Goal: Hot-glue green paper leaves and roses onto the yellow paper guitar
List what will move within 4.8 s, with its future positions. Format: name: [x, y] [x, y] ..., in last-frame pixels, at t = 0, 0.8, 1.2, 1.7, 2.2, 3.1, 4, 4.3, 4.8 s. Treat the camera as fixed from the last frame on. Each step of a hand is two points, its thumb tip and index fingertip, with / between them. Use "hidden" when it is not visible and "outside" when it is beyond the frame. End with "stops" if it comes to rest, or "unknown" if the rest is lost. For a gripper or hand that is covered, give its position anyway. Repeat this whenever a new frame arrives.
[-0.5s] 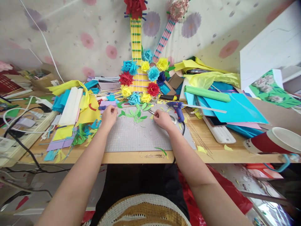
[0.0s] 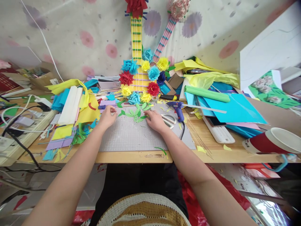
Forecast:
green paper leaf: [122, 113] [122, 113] [122, 113] [122, 113] [122, 113] [123, 108] [133, 115] stops
left hand: [116, 111]/[115, 111] [118, 112]/[120, 108] [117, 111]/[122, 106] [119, 108]/[122, 104] [140, 119]/[145, 115] [122, 107]/[122, 103] [135, 116]/[130, 113] [137, 117]/[134, 114] [137, 116]/[134, 114]
right hand: [149, 119]/[144, 113] [152, 118]/[145, 113] [153, 117]/[146, 112] [151, 116]/[146, 112] [142, 119]/[143, 116] [142, 120]/[142, 116] [138, 119]/[139, 117] [137, 121]/[138, 120] [137, 120]/[138, 121]

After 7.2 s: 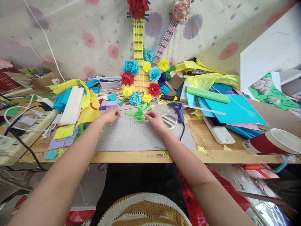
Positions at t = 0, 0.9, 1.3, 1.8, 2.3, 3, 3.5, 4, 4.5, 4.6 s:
left hand: [118, 118]/[119, 116] [136, 113]/[132, 111] [138, 116]/[132, 111] [138, 116]/[129, 110] [138, 116]/[129, 109] [135, 113]/[127, 108] [140, 118]/[136, 116] stops
right hand: [145, 115]/[146, 116] [144, 116]/[144, 117] [140, 120]/[141, 120] stops

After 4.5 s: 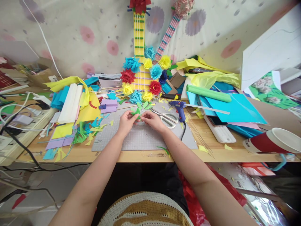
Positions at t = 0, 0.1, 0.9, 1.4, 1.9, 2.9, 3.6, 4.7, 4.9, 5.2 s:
small blue paper scrap: hidden hidden [133, 123] [133, 121] [135, 121] [101, 105] hidden hidden hidden hidden
folded purple paper: [109, 105] [109, 105] [109, 105] [109, 105] [109, 105] [109, 105] [109, 105] [101, 103] stops
left hand: [140, 114]/[135, 114] [141, 115]/[136, 114] [133, 119]/[131, 113] [131, 123]/[132, 118] [132, 123]/[131, 120] [100, 109]/[99, 107] [118, 116]/[119, 106] [134, 110]/[129, 108] [139, 115]/[134, 110] [139, 115]/[134, 113]
right hand: [140, 118]/[142, 118] [140, 119]/[142, 118] [145, 113]/[147, 114] [151, 109]/[152, 110] [141, 115]/[142, 116] [141, 115]/[142, 116] [141, 115]/[142, 116] [142, 114]/[144, 115] [139, 118]/[141, 119] [139, 119]/[141, 119]

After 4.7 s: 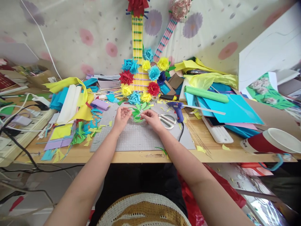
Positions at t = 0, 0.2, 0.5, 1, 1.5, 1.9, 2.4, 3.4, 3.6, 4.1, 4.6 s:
blue hot glue gun: [178, 108] [178, 108] [178, 108] [178, 108] [178, 108] [178, 108] [178, 108] [177, 107] [177, 106] [154, 114] [150, 115]
left hand: [132, 111]/[127, 109] [137, 116]/[132, 111] [137, 116]/[132, 113] [138, 116]/[133, 114] [138, 118]/[133, 114] [140, 122]/[138, 116] [137, 115]/[134, 114] [132, 114]/[128, 112] stops
right hand: [140, 114]/[142, 116] [137, 119]/[139, 119] [137, 119]/[139, 120] [137, 119]/[139, 120] [141, 120]/[141, 120] [144, 117]/[144, 116] [139, 121]/[139, 121] [173, 111]/[180, 112] [171, 110]/[177, 110] [150, 118]/[151, 115] [147, 120]/[147, 117]

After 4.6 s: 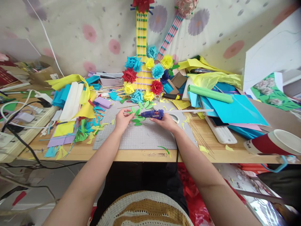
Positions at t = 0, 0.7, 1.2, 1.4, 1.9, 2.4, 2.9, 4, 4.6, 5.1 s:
blue hot glue gun: [154, 114] [154, 114] [154, 114] [155, 114] [158, 112] [170, 109] [180, 106] [180, 108] stops
green paper leaf: [137, 113] [137, 113] [137, 113] [137, 113] [137, 113] [136, 112] [132, 112] [130, 112] [134, 114] [134, 114]
green paper leaf: [136, 121] [136, 121] [136, 121] [136, 121] [136, 121] [136, 121] [136, 121] [137, 114] [138, 112] [138, 112]
left hand: [135, 113]/[131, 111] [135, 113]/[131, 111] [136, 113]/[131, 112] [136, 113]/[131, 111] [135, 112]/[131, 110] [133, 111]/[128, 110] [129, 110]/[125, 109] [126, 109]/[121, 108] [138, 117]/[133, 113] [138, 117]/[134, 113]

